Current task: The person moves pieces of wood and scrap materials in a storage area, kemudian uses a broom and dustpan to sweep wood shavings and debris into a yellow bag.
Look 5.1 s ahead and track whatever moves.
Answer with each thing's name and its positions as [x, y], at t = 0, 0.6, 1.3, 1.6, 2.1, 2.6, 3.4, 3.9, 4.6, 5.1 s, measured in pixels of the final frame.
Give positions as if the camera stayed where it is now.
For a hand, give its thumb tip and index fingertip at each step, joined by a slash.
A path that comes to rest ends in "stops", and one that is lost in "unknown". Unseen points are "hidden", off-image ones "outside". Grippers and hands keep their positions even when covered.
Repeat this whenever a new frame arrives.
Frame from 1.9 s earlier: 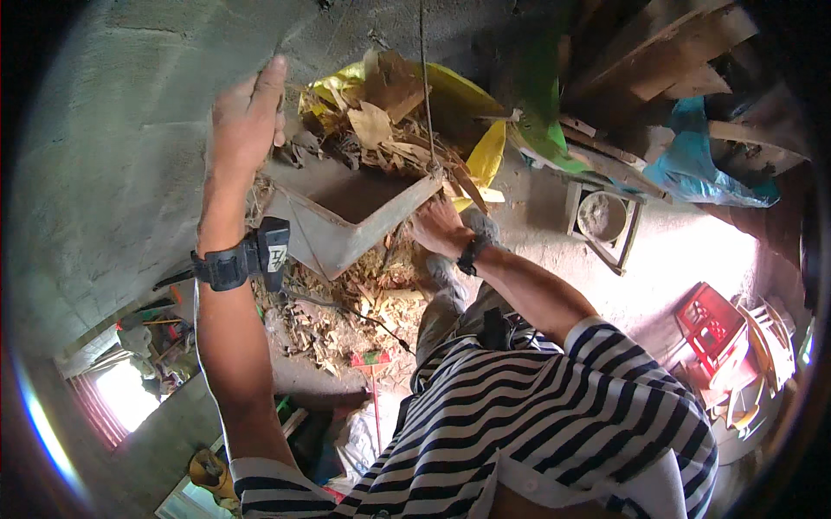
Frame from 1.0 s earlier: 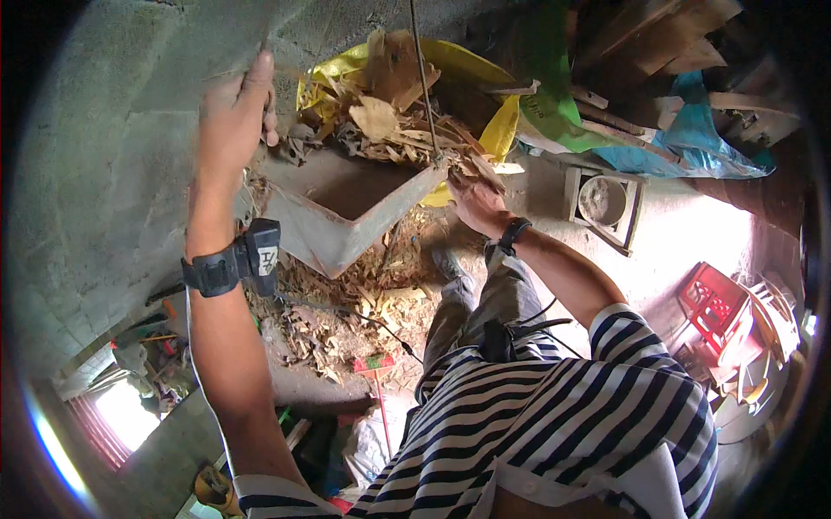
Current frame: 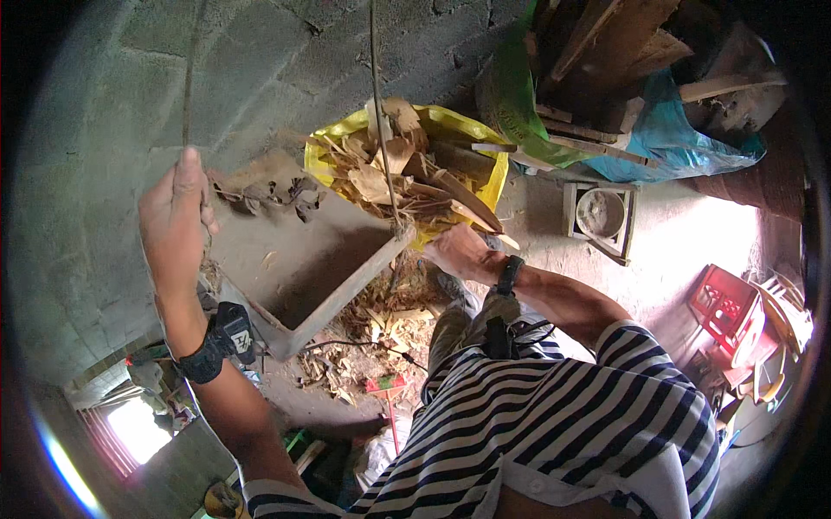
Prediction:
grey metal dustpan with wire handle: [301, 253] [367, 209] [357, 220] [307, 277] [323, 378] [345, 375] [291, 257] stops
yellow sack: [409, 171] [432, 170] [434, 171] [413, 186] [406, 191] [380, 214] [403, 193] [383, 180] [423, 130] [446, 155]
left hand: [197, 145]/[208, 190] [336, 116]/[324, 148] [299, 154]/[304, 174] [221, 257]/[245, 275] [323, 360]/[328, 367] [343, 376]/[342, 374] [439, 262]/[431, 274] [401, 257]/[397, 271] [461, 219]/[457, 225] [370, 171]/[346, 170]
right hand: [433, 253]/[444, 253] [433, 251]/[443, 247] [452, 247]/[459, 245] [461, 235]/[471, 232] [469, 229]/[481, 224] [438, 236]/[447, 231] [453, 170]/[452, 143] [414, 98]/[432, 100] [478, 25]/[492, 30] [498, 71]/[510, 65]

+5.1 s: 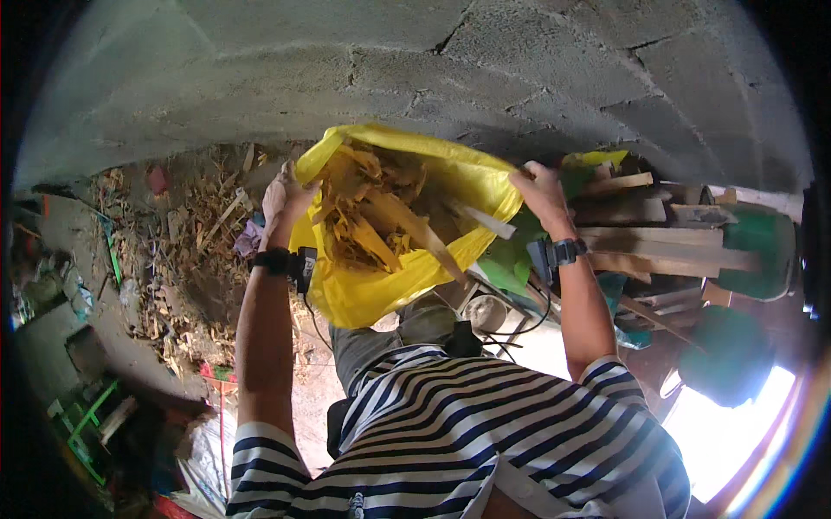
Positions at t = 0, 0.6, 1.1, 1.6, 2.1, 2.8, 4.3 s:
yellow sack: [396, 221] [353, 267] [382, 196] [390, 181] [389, 225] [372, 239] [355, 211]
left hand: [302, 185]/[276, 166] [267, 251]/[268, 243] [247, 202]/[246, 193] [305, 223]/[314, 216] [306, 287]/[299, 259] [304, 281]/[296, 255] [261, 249]/[251, 229]
right hand: [503, 176]/[513, 172] [454, 303]/[446, 309] [573, 175]/[575, 163] [536, 203]/[535, 206] [477, 218]/[473, 241] [462, 245]/[462, 266] [499, 251]/[489, 257]

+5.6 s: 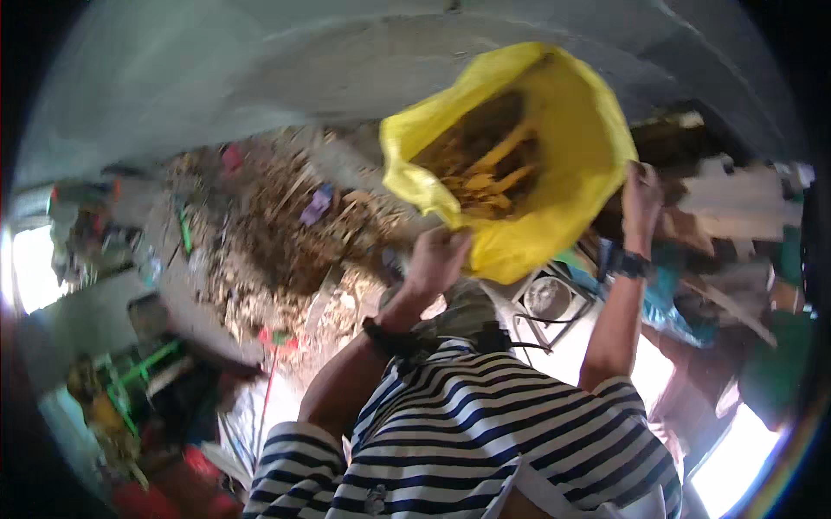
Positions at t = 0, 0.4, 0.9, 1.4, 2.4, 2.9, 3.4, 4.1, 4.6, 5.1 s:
grey metal dustpan with wire handle: [325, 296] [325, 296] [325, 296] [325, 296] [325, 296] [325, 296] [319, 343] [295, 353] [353, 398] [453, 381]
yellow sack: [509, 158] [518, 152] [504, 158] [487, 182] stops
red broom: [269, 383] [269, 383] [269, 383] [269, 383] [269, 383] [269, 389] [256, 396] [248, 395] [282, 334] [401, 264]
left hand: [469, 231]/[465, 237] [472, 255]/[468, 251] [349, 329]/[352, 323] [355, 423]/[358, 424] [268, 438]/[262, 437] [249, 431]/[239, 425] [258, 440]/[253, 441] [280, 468]/[282, 474] [271, 415]/[272, 420] [371, 326]/[363, 323]
right hand: [633, 165]/[637, 166] [491, 271]/[490, 238] [474, 286]/[481, 265] [377, 368]/[375, 351] [420, 387]/[428, 382] [408, 366]/[411, 358] [422, 350]/[421, 343] [393, 397]/[400, 391] [382, 410]/[393, 414] [453, 410]/[455, 416]

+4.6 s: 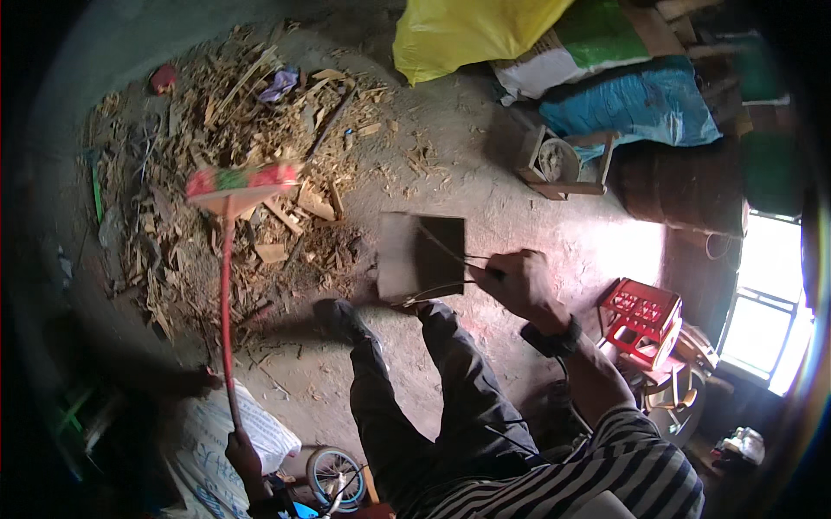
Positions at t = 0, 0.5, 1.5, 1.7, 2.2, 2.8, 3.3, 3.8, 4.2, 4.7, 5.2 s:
grey metal dustpan with wire handle: [421, 256] [536, 215] [513, 149] [463, 94] [364, 56] [352, 71] [372, 85] [352, 106] [327, 132] [351, 113] [356, 103]
red broom: [226, 305] [396, 158] [193, 137] [234, 87] [212, 163] [186, 177] [360, 170] [260, 308] [255, 361] [334, 269] [252, 266]
left hand: [238, 429]/[244, 439] [388, 176]/[369, 187] [131, 175]/[111, 198] [202, 90]/[184, 111] [165, 199]/[159, 219] [189, 226]/[182, 240] [385, 256]/[380, 262] [356, 373]/[351, 381] [318, 384]/[319, 391] [422, 321]/[418, 326] [329, 321]/[328, 330]
right hand: [475, 275]/[494, 278] [535, 284]/[537, 297] [522, 206]/[520, 214] [502, 175]/[503, 182] [400, 103]/[413, 108] [372, 95]/[386, 97] [385, 87]/[394, 91] [391, 80]/[401, 85] [366, 114]/[382, 112] [375, 83]/[391, 82] [385, 78]/[399, 79]

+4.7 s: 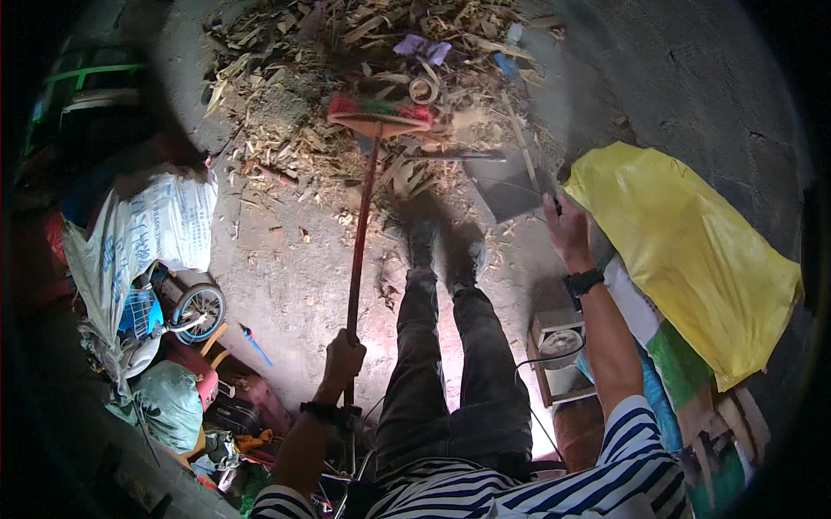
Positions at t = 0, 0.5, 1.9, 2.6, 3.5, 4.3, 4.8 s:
grey metal dustpan with wire handle: [506, 182] [519, 183] [539, 182] [541, 181] [540, 175] [541, 167] [540, 167]
red broom: [360, 240] [315, 165] [377, 89] [382, 135] [412, 86] [336, 85] [305, 111]
left hand: [360, 346]/[355, 344] [313, 274]/[306, 277] [323, 188]/[313, 184] [300, 224]/[297, 198] [353, 151]/[340, 154] [223, 150]/[213, 177] [265, 198]/[258, 188]
right hand: [547, 198]/[555, 210] [555, 204]/[562, 215] [546, 207]/[554, 218] [541, 205]/[548, 214] [536, 205]/[539, 205] [534, 217]/[535, 213] [535, 209]/[542, 219]

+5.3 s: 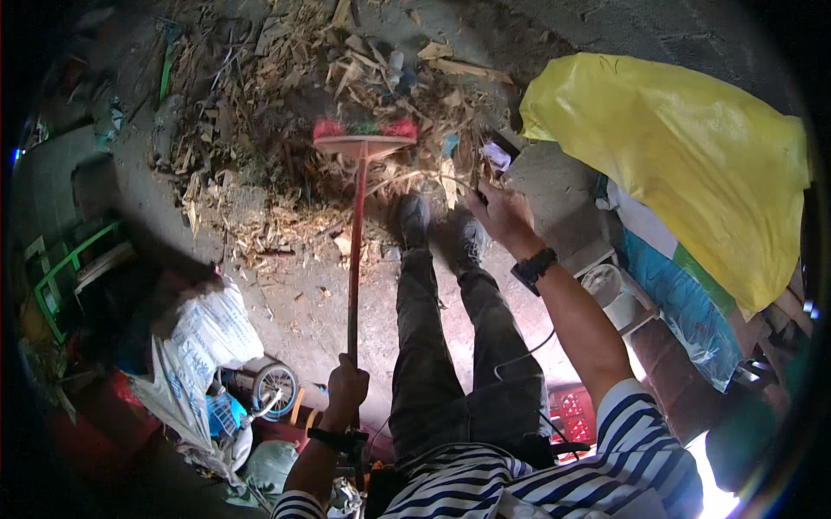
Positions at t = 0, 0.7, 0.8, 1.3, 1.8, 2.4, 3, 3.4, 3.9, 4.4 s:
red broom: [356, 253] [279, 283] [288, 278] [399, 289] [313, 198] [323, 188] [317, 206] [311, 204] [390, 254] [354, 229]
left hand: [359, 371]/[348, 363] [319, 350]/[313, 352] [328, 338]/[323, 341] [402, 385]/[395, 381] [316, 307]/[310, 307] [313, 289]/[302, 276] [304, 342]/[296, 337] [317, 296]/[304, 283] [388, 379]/[375, 369] [362, 368]/[353, 364]
right hand: [472, 196]/[484, 200] [474, 193]/[485, 195] [477, 191]/[489, 194] [477, 200]/[489, 201] [489, 196]/[500, 200] [481, 195]/[492, 197] [482, 195]/[495, 198] [478, 194]/[491, 199] [473, 193]/[480, 195] [481, 190]/[494, 194]

